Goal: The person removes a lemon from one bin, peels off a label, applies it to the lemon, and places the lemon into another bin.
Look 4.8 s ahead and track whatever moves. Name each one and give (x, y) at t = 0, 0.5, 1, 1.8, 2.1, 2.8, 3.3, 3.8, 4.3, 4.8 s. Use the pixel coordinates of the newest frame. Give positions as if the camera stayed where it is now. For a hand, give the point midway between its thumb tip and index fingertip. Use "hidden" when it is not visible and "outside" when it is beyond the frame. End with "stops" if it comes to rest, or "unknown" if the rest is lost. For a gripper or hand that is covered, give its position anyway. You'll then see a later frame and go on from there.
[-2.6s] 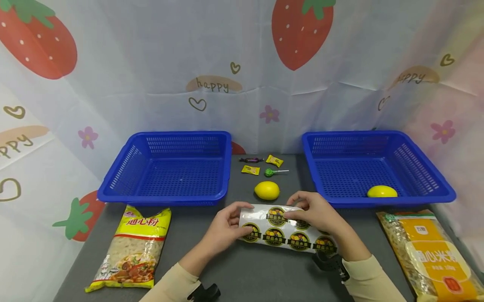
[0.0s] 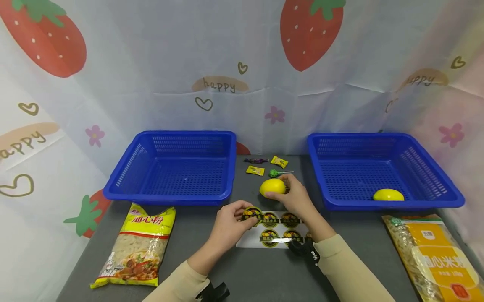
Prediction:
yellow lemon: (273, 189) (271, 204) (268, 210) (267, 210) (266, 209) stops
round black and gold label: (252, 216) (255, 213) (255, 211) (254, 211) (255, 212) (260, 210) (262, 208) stops
right hand: (266, 183) (264, 195) (263, 199) (263, 200) (262, 199) (263, 198) (265, 195) stops

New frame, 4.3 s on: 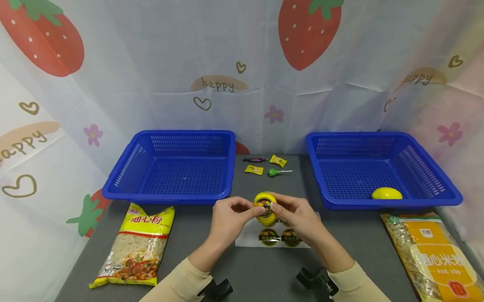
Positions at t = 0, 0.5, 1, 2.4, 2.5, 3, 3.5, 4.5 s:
round black and gold label: (263, 207) (264, 206) (266, 206) (268, 205) (268, 205) (269, 206) (272, 210) (273, 208)
left hand: (256, 205) (255, 204) (257, 203) (261, 195) (261, 196) (261, 194) (264, 198) (265, 197)
right hand: (264, 195) (265, 194) (263, 195) (267, 191) (269, 191) (281, 183) (327, 167) (426, 168)

